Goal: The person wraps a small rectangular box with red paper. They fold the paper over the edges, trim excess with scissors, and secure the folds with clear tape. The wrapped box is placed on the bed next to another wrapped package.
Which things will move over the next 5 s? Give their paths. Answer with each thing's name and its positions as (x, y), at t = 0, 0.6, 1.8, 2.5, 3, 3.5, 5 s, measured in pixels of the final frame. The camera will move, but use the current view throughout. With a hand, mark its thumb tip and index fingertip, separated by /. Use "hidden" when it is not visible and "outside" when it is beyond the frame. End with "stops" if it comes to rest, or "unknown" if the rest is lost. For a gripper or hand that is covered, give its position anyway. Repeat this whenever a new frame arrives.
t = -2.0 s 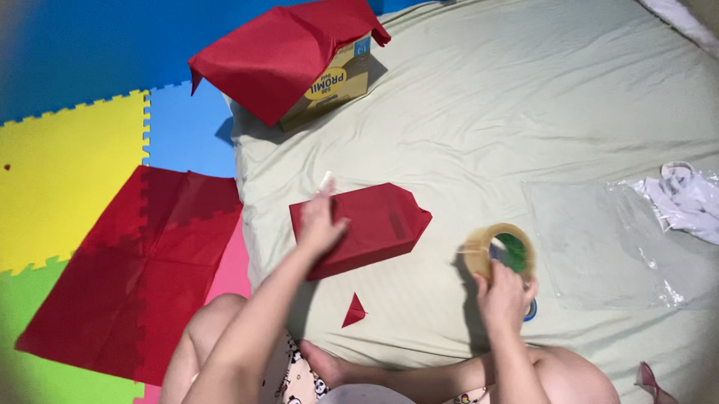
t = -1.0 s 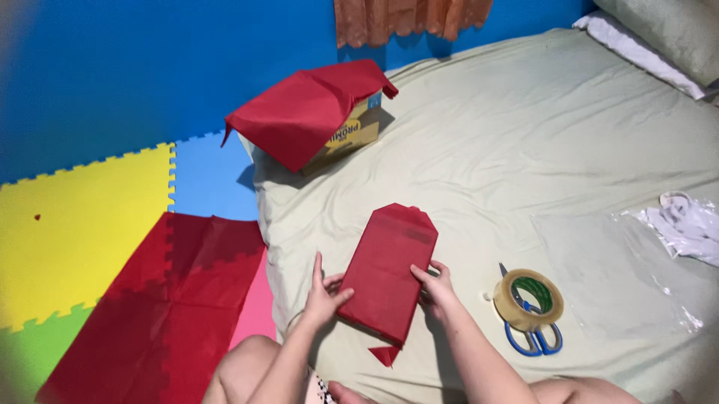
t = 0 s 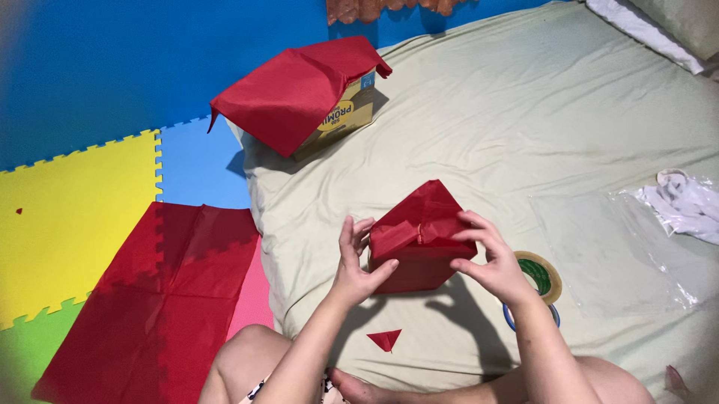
strip of clear tape: hidden hidden hidden (385, 187) hidden hidden (444, 165)
left hand: (394, 263)/(349, 216) (398, 260)/(375, 210) (410, 247)/(394, 205) (401, 233)/(383, 191) (437, 279)/(456, 257) (436, 282)/(457, 250) (431, 277)/(433, 238)
right hand: (453, 267)/(458, 239) (448, 261)/(446, 250) (431, 241)/(429, 225) (440, 236)/(422, 229) (438, 233)/(423, 225) (461, 214)/(450, 207) (436, 235)/(446, 176)

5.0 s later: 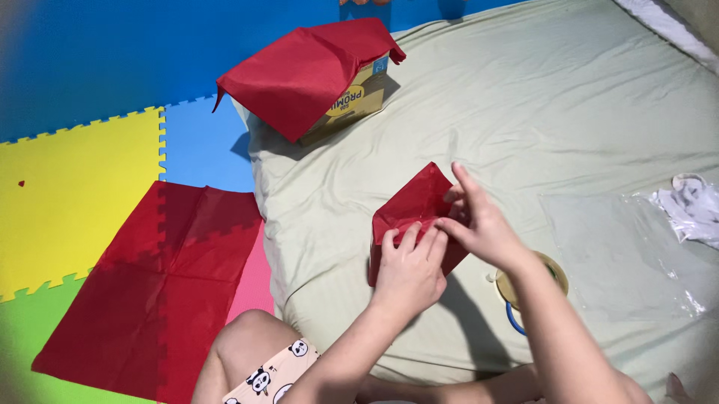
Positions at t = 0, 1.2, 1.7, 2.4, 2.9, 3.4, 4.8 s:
small box wrapped in red paper: (418, 224) (418, 242) (417, 248) (421, 250) (415, 252) stops
strip of clear tape: (455, 154) (453, 151) (451, 145) (469, 206) (421, 223) (424, 227) (420, 222)
left hand: (434, 269)/(439, 229) (411, 260)/(418, 212) (412, 233)/(417, 222) (411, 233)/(428, 223) (404, 229)/(424, 213) (407, 226)/(413, 210) (401, 225)/(412, 230)
right hand: (441, 226)/(456, 166) (432, 224)/(454, 162) (434, 222)/(455, 157) (477, 194)/(469, 189) (445, 213)/(441, 218) (438, 216)/(441, 227) (427, 225)/(444, 217)

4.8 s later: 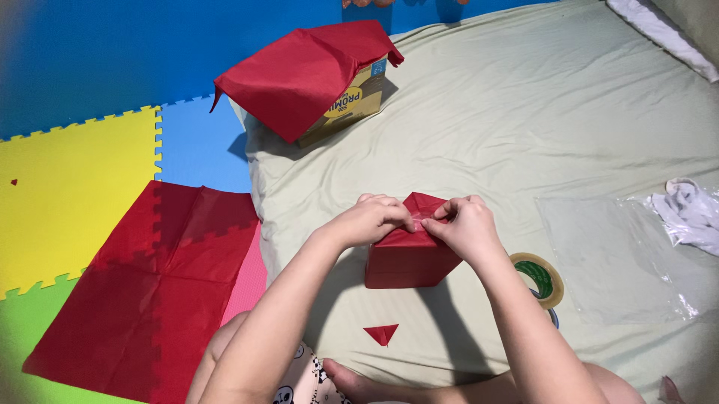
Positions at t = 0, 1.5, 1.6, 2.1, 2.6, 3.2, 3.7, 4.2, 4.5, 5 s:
left hand: (398, 225)/(410, 231) (400, 222)/(402, 218) (400, 222)/(400, 220) (397, 219)/(401, 203) (404, 221)/(372, 175) (391, 213)/(379, 184) (407, 228)/(401, 194) (404, 228)/(400, 202) (403, 229)/(400, 206) (394, 234)/(404, 223)
right hand: (424, 225)/(441, 218) (442, 229)/(432, 214) (441, 226)/(433, 215) (432, 216)/(441, 201) (472, 200)/(479, 184) (457, 216)/(456, 213) (446, 232)/(449, 228) (436, 235)/(430, 227) (435, 236)/(430, 228) (443, 244)/(431, 231)

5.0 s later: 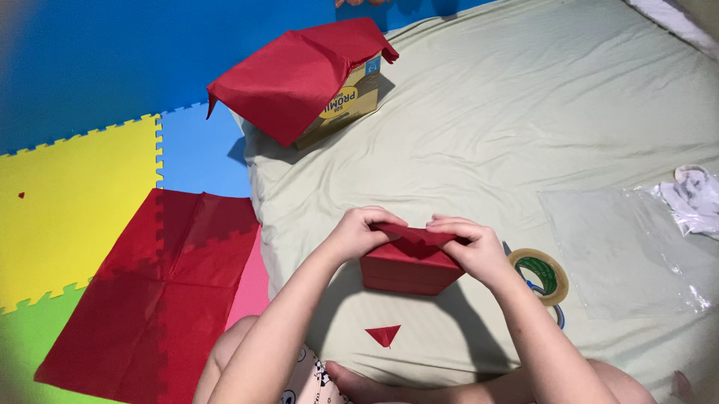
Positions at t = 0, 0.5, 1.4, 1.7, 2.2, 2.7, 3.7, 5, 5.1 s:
small box wrapped in red paper: (411, 260) (409, 261) (413, 260) (409, 260) (410, 258) (414, 253) (403, 246) (408, 237) (403, 237)
left hand: (393, 236)/(403, 225) (392, 242)/(403, 233) (397, 258)/(397, 220) (393, 263)/(396, 219) (392, 260)/(389, 219) (394, 248)/(393, 216) (379, 249)/(395, 237) (391, 262)/(402, 252) (380, 262)/(388, 251)
right hand: (444, 244)/(431, 232) (440, 268)/(433, 246) (432, 265)/(433, 245) (429, 273)/(429, 240) (429, 269)/(433, 225) (432, 261)/(450, 225) (407, 296)/(413, 236) (419, 288)/(426, 255) (411, 291)/(417, 257)

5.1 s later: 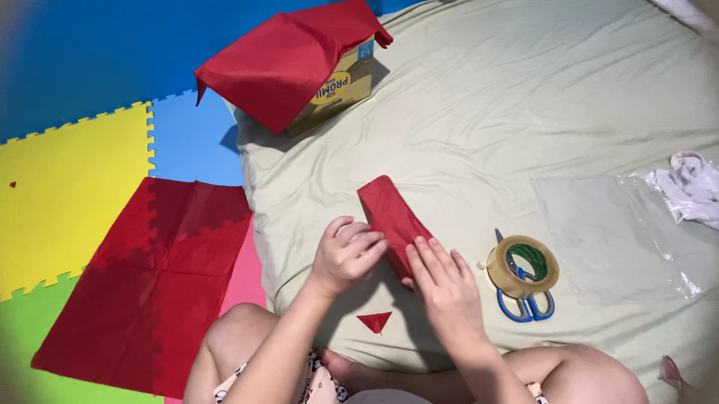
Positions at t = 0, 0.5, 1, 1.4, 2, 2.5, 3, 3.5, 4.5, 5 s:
small box wrapped in red paper: (397, 227) (412, 231) (413, 231) (411, 228) stops
roll of clear tape: (522, 265) (522, 265) (523, 264) (582, 226) (571, 254) stops
blue-handled scissors: (522, 291) (522, 291) (522, 291) (522, 291) (517, 280) (493, 292) (403, 318) (385, 319) (376, 301) (381, 300)
left hand: (374, 253)/(381, 241) (393, 226)/(393, 230) (390, 217)/(388, 222) (388, 214)/(387, 219) (388, 213)/(386, 219) (382, 207)/(386, 216) (386, 205)/(390, 214) (384, 203)/(387, 214) (388, 207)/(389, 216) (388, 208)/(390, 217)
right hand: (404, 281)/(411, 247) (414, 289)/(423, 259) (509, 287)/(515, 277) (555, 250)/(566, 238) (508, 298)/(529, 290) (549, 302)/(513, 286) (489, 312)/(444, 319) (480, 305)/(451, 316) (469, 289)/(447, 306) (463, 297)/(448, 306)

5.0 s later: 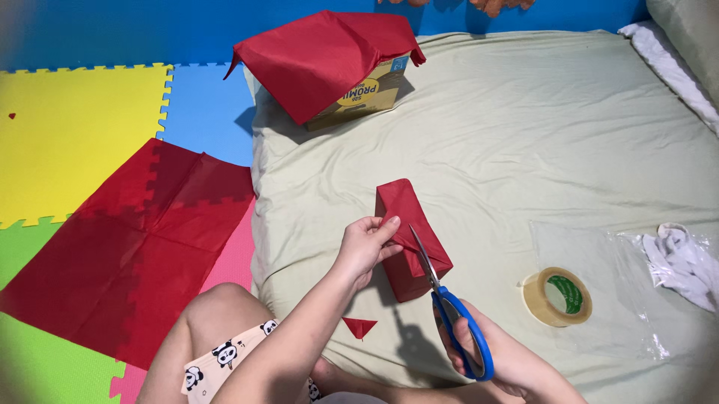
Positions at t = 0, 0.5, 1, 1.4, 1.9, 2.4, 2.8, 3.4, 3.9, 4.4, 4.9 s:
blue-handled scissors: (443, 300) (442, 293) (436, 284) (432, 270) (429, 260) (429, 258) (432, 260) (437, 265) (435, 257) (434, 255) (429, 245)
left hand: (395, 218)/(394, 227) (396, 219)/(394, 227) (395, 218)/(394, 226) (396, 220)/(395, 227) (394, 219)/(394, 227) (393, 218)/(393, 226) (394, 225)/(378, 225) (389, 222)/(387, 219) stops
right hand: (458, 316)/(435, 323) (457, 307)/(440, 319) (449, 295)/(436, 310) (443, 282)/(430, 294) (440, 265)/(430, 287) (443, 265)/(438, 288) (454, 267)/(443, 287) (451, 277)/(439, 290) (454, 261)/(445, 287) (451, 265)/(438, 281) (444, 250)/(437, 269)

